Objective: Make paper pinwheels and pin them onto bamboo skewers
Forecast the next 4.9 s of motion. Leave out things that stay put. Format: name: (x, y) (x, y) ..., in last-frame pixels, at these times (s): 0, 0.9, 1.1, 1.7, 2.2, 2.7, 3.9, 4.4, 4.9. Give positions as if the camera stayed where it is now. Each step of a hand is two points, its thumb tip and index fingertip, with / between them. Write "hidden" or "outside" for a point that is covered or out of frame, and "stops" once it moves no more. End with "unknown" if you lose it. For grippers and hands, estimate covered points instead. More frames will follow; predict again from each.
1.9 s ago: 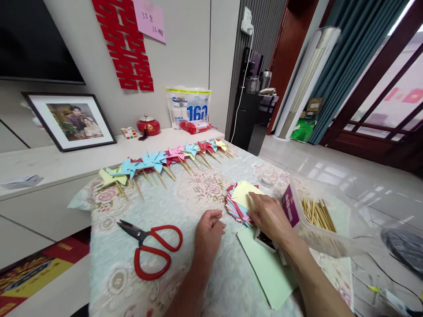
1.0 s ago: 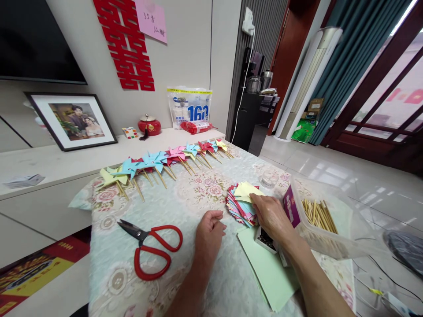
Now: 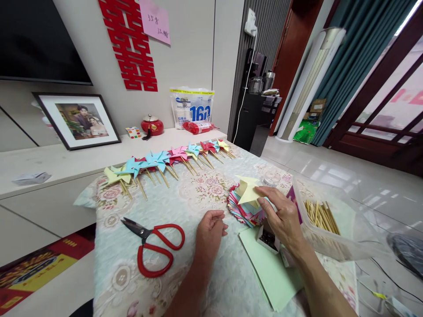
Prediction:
pale yellow paper square: (249, 191) (223, 220) (222, 218) (228, 236) (234, 243) (234, 243) (228, 240) (214, 251) (212, 249)
left hand: (224, 219)/(224, 213) (226, 222)/(224, 207) (223, 220)/(222, 207) (229, 237)/(234, 222) (236, 237)/(235, 231) (235, 234)/(234, 232) (229, 231)/(232, 227) (200, 234)/(197, 224) (214, 275)/(223, 256)
right hand: (260, 198)/(253, 191) (239, 222)/(232, 222) (244, 211)/(238, 203) (236, 218)/(234, 202) (234, 221)/(234, 198) (235, 221)/(236, 198) (238, 214)/(238, 196) (226, 225)/(222, 218) (234, 217)/(230, 208)

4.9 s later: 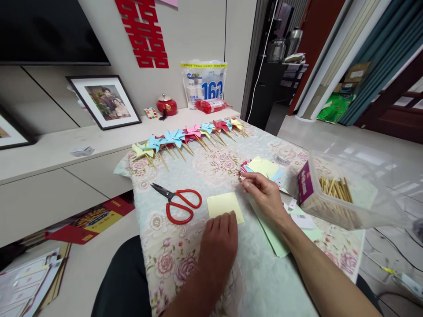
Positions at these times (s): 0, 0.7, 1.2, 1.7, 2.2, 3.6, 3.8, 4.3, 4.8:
pale yellow paper square: (225, 209) (231, 222) (230, 223) (225, 221) stops
left hand: (226, 226)/(234, 215) (219, 228)/(229, 220) (213, 230)/(219, 219) (210, 231)/(213, 212) (214, 226)/(216, 211) (220, 232)/(227, 226) (219, 235)/(228, 227) (223, 239)/(230, 227) (216, 247)/(231, 230)
right hand: (244, 183)/(241, 176) (242, 187)/(238, 181) (244, 234)/(229, 213) (233, 215)/(225, 208) (234, 216)/(225, 207) (235, 217)/(224, 211) (235, 216)/(224, 209) (234, 220)/(233, 225) (236, 225)/(236, 226)

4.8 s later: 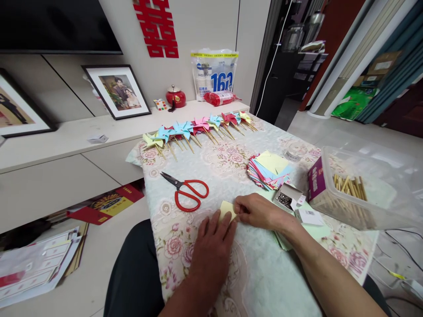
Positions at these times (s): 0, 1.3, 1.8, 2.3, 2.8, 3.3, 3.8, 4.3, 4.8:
pale yellow paper square: (228, 211) (230, 219) (226, 206) (226, 197) (230, 202) (231, 201) (231, 201) (233, 204) (234, 203)
left hand: (222, 235)/(237, 220) (219, 248)/(227, 229) (236, 239)/(231, 228) (232, 200)/(230, 199) (236, 205)/(234, 204) (234, 205)/(232, 206) (233, 205)/(231, 207) (235, 206)/(233, 209) (230, 203)/(230, 209)
right hand: (242, 216)/(241, 217) (239, 217)/(236, 211) (236, 207)/(233, 197) (236, 200)/(234, 194) (233, 199)/(238, 201) (235, 196)/(239, 197) (236, 193)/(242, 193) (233, 196)/(239, 200) (235, 193)/(240, 198)

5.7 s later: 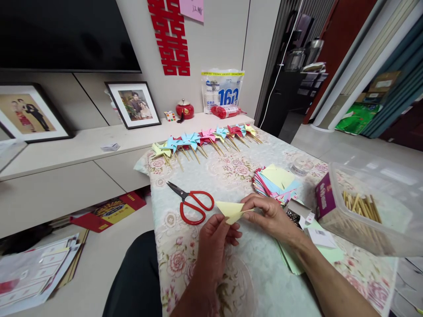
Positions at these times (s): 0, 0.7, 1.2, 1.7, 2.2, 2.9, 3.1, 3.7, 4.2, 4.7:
pale yellow paper square: (231, 211) (234, 214) (238, 217) (244, 229) (237, 222) (233, 225) stops
left hand: (234, 218)/(233, 221) (235, 219)/(234, 220) (237, 219)/(238, 218) (240, 230)/(237, 217) (237, 221)/(226, 209) (224, 226)/(220, 211) (231, 239)/(237, 224) (240, 252)/(240, 230) (243, 252)/(238, 229) (238, 248)/(231, 227)
right hand: (243, 214)/(242, 216) (243, 213)/(238, 198) (242, 217)/(242, 218) (250, 226)/(243, 222) (239, 221)/(239, 222) (242, 219)/(242, 223) (244, 219)/(244, 222) (254, 214)/(251, 218) (242, 220)/(245, 222) (244, 217)/(245, 221)

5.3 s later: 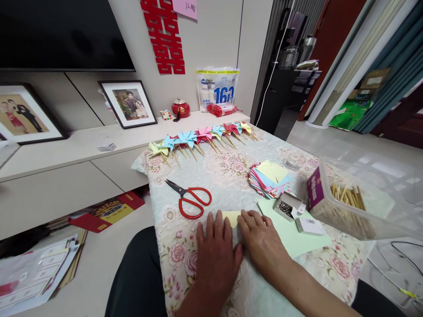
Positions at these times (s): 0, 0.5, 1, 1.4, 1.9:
left hand: (235, 239)/(228, 220) (234, 239)/(228, 218) (236, 239)/(227, 218) (228, 237)/(226, 220) (218, 233)/(216, 213)
right hand: (247, 230)/(238, 219) (247, 231)/(238, 219) (244, 214)/(239, 215) (243, 222)/(236, 219) (242, 219)/(231, 212)

